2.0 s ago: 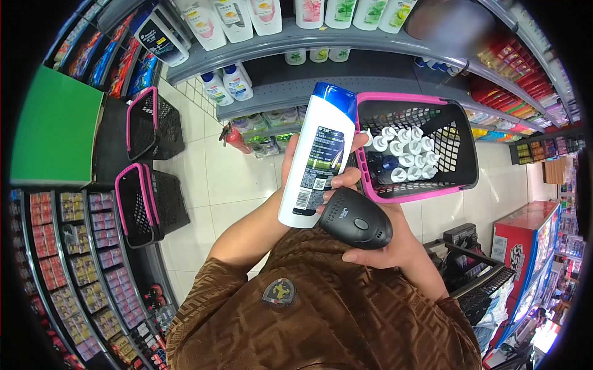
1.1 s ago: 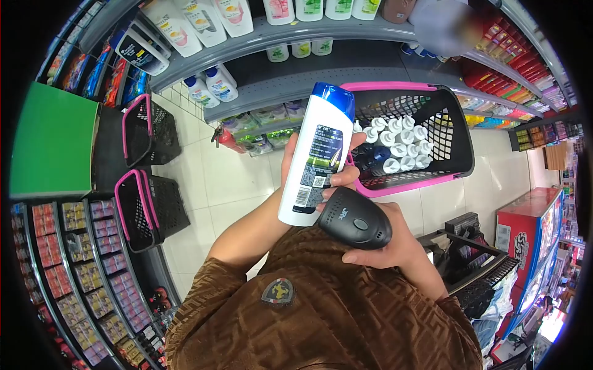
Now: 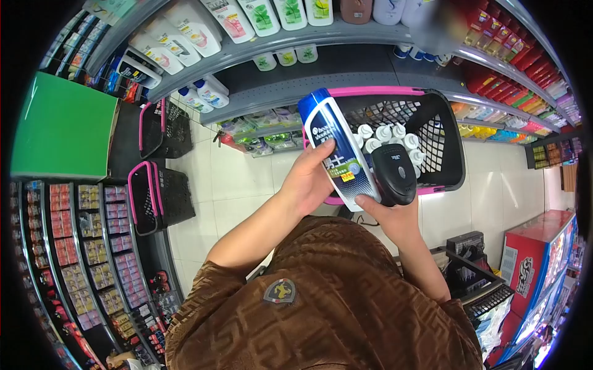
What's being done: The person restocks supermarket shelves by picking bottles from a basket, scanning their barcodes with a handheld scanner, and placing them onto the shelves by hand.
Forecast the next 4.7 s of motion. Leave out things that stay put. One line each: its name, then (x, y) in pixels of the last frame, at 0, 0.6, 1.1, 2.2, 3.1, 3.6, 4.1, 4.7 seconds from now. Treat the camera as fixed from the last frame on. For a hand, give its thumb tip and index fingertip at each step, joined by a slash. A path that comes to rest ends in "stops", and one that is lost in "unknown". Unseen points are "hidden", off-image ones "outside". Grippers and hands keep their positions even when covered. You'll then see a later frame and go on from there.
black handheld barcode scanner: (394, 174) (319, 159) (284, 167) (279, 168) (284, 170) (280, 170) stops
white shampoo bottle with blue cap and dark label: (339, 151) (261, 142) (234, 87) (229, 89) stops
left hand: (328, 137)/(346, 133) (235, 140)/(235, 119) (228, 87)/(225, 70) (222, 78)/(221, 63) (223, 78)/(221, 64) (222, 82)/(219, 64) (222, 79)/(219, 62) (201, 86)/(195, 73)
right hand: (357, 203)/(371, 168) (298, 181)/(309, 168) (265, 179)/(274, 173) (261, 178)/(270, 173) (266, 180)/(275, 175) (263, 179)/(273, 173) stops

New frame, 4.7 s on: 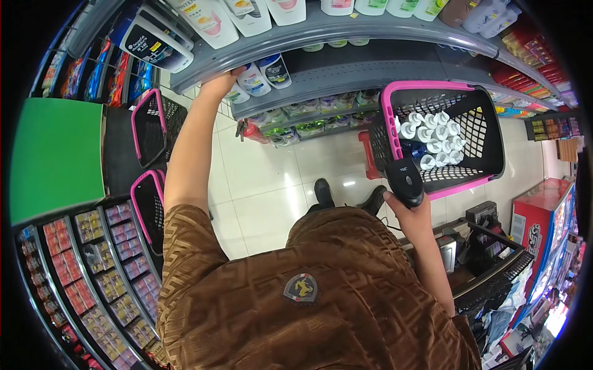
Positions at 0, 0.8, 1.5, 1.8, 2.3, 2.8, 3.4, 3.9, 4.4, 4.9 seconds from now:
black handheld barcode scanner: (405, 181) (416, 182) (507, 181) (510, 174) (509, 169) (486, 162) (503, 166) (508, 190) (519, 198) (519, 200)
dark Clear pump bottle with red label: hidden hidden (400, 162) (400, 162) (403, 161) (428, 153) (450, 139) (447, 137) (463, 147) (461, 155)
left hand: (245, 67)/(234, 51) (250, 76)/(243, 63) (429, 135)/(430, 126) (418, 161)/(413, 153) (413, 162)/(407, 156) (457, 114)/(448, 123) (477, 149)/(463, 132) (471, 127)/(495, 132) (491, 140)/(505, 141) (491, 151)/(502, 149)
right hand: (387, 196)/(392, 187) (398, 194)/(402, 187) (497, 178)/(496, 175) (503, 177)/(502, 172) (502, 174)/(500, 171) (479, 182)/(477, 170) (485, 186)/(490, 163) (504, 211)/(504, 184) (519, 225)/(514, 192) (519, 225)/(515, 193)

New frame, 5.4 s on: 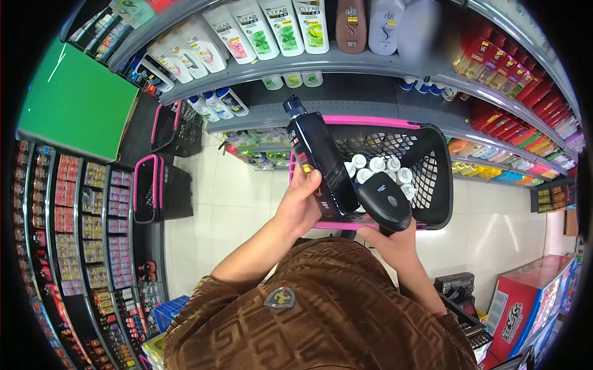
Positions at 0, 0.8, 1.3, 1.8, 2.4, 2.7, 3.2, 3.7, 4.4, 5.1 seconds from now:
black handheld barcode scanner: (385, 201) (322, 198) (345, 183) (314, 180) (304, 195) (313, 191) (304, 185) (305, 195) (298, 195) (331, 197)
dark Clear pump bottle with red label: (322, 161) (280, 187) (297, 181) (251, 124) (257, 101) (255, 101) stops
left hand: (311, 166)/(325, 153) (230, 142)/(245, 140) (257, 137)/(264, 134) (235, 129)/(233, 112) (253, 90)/(249, 75) (250, 89)/(248, 73) (245, 82)/(244, 72) (244, 78)/(243, 68) (244, 79)/(243, 68) (245, 84)/(242, 74)
right hand: (357, 234)/(366, 206) (297, 223)/(310, 208) (325, 211)/(333, 191) (294, 195)/(301, 188) (284, 204)/(293, 200) (293, 200)/(300, 196) (285, 195)/(293, 192) (285, 202)/(293, 200) (281, 203)/(287, 201) (311, 207)/(317, 204)

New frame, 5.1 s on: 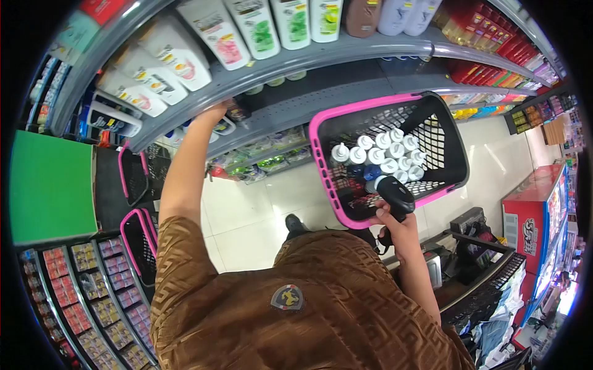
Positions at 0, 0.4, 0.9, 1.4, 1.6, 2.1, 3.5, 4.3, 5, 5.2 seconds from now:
black handheld barcode scanner: (396, 196) (435, 177) (457, 171) (430, 160) (426, 161) (421, 221) (344, 196) (359, 191) (388, 195) (383, 199)
dark Clear pump bottle with green label: (355, 171) (355, 171) (358, 171) (398, 168) (386, 166) (367, 165) (285, 204) (235, 141) (230, 117) (233, 119)
left hand: (229, 96)/(221, 85) (366, 167)/(365, 155) (353, 177)/(349, 171) (379, 146)/(368, 148) (346, 118)/(355, 125) (336, 134)/(374, 135) (274, 195)/(270, 178) (246, 149)/(230, 130) (242, 123)/(220, 115) (248, 133)/(225, 131)
right hand: (380, 212)/(383, 207) (426, 189)/(424, 185) (452, 184)/(447, 178) (423, 184)/(419, 166) (412, 193)/(411, 168) (418, 242)/(413, 211) (328, 238)/(328, 196) (342, 211)/(348, 203) (372, 212)/(377, 208) (366, 216)/(372, 209)

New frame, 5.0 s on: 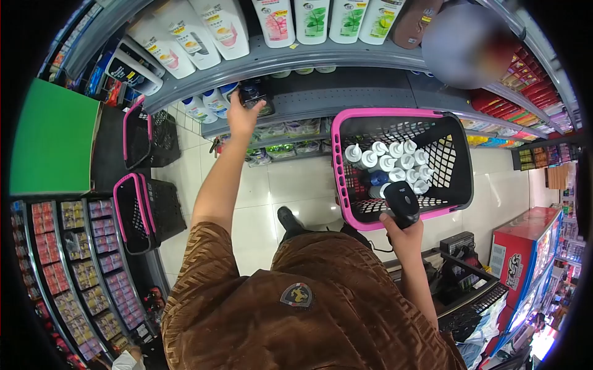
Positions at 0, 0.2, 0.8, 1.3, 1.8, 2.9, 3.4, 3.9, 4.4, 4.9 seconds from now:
black handheld barcode scanner: (402, 203) (397, 206) (392, 211) (390, 210) (390, 215) (385, 224) (415, 200) (411, 206) (389, 218) (393, 210)
left hand: (267, 103)/(245, 91) (269, 115)/(246, 109) (274, 110)/(254, 113) (275, 108)/(255, 112) (276, 107)/(254, 113) (265, 125)/(254, 120) (289, 161)/(287, 158) (251, 103)/(247, 81) (255, 85)/(246, 64) (256, 83)/(247, 68)
right hand: (384, 217)/(389, 213) (378, 220)/(384, 214) (373, 222)/(377, 216) (371, 222)/(376, 218) (369, 227)/(374, 223) (366, 234)/(371, 226) (404, 214)/(404, 206) (398, 218)/(399, 209) (372, 227)/(375, 219) (375, 220)/(379, 213)

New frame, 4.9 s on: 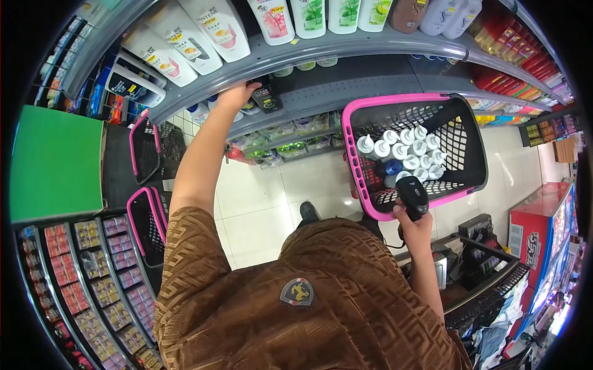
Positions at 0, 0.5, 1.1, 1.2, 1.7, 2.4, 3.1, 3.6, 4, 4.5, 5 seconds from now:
black handheld barcode scanner: (412, 197) (412, 200) (411, 205) (411, 205) (410, 206) (430, 195) (472, 178) (471, 164) (479, 158) (486, 159) (483, 168)
blue Clear pump shampoo bottle: (393, 167) (393, 167) (393, 167) (393, 167) (393, 167) (393, 167) (395, 166) (422, 166) (445, 162) (448, 144) (444, 147)
left hand: (260, 84)/(249, 69) (261, 86)/(249, 70) (260, 85)/(249, 70) (259, 83)/(249, 70) (258, 84)/(247, 71) (271, 122)/(265, 111) (401, 172)/(393, 162) (434, 165)/(426, 154) (436, 97)/(436, 108) (459, 149)/(446, 133) (476, 173)/(450, 132)
right hand: (396, 209)/(400, 201) (396, 212)/(399, 203) (395, 217)/(398, 207) (395, 217)/(398, 208) (394, 217)/(397, 208) (418, 207)/(418, 201) (465, 189)/(464, 183) (464, 181)/(462, 173) (481, 189)/(465, 155) (470, 184)/(472, 152) (463, 195)/(467, 162)

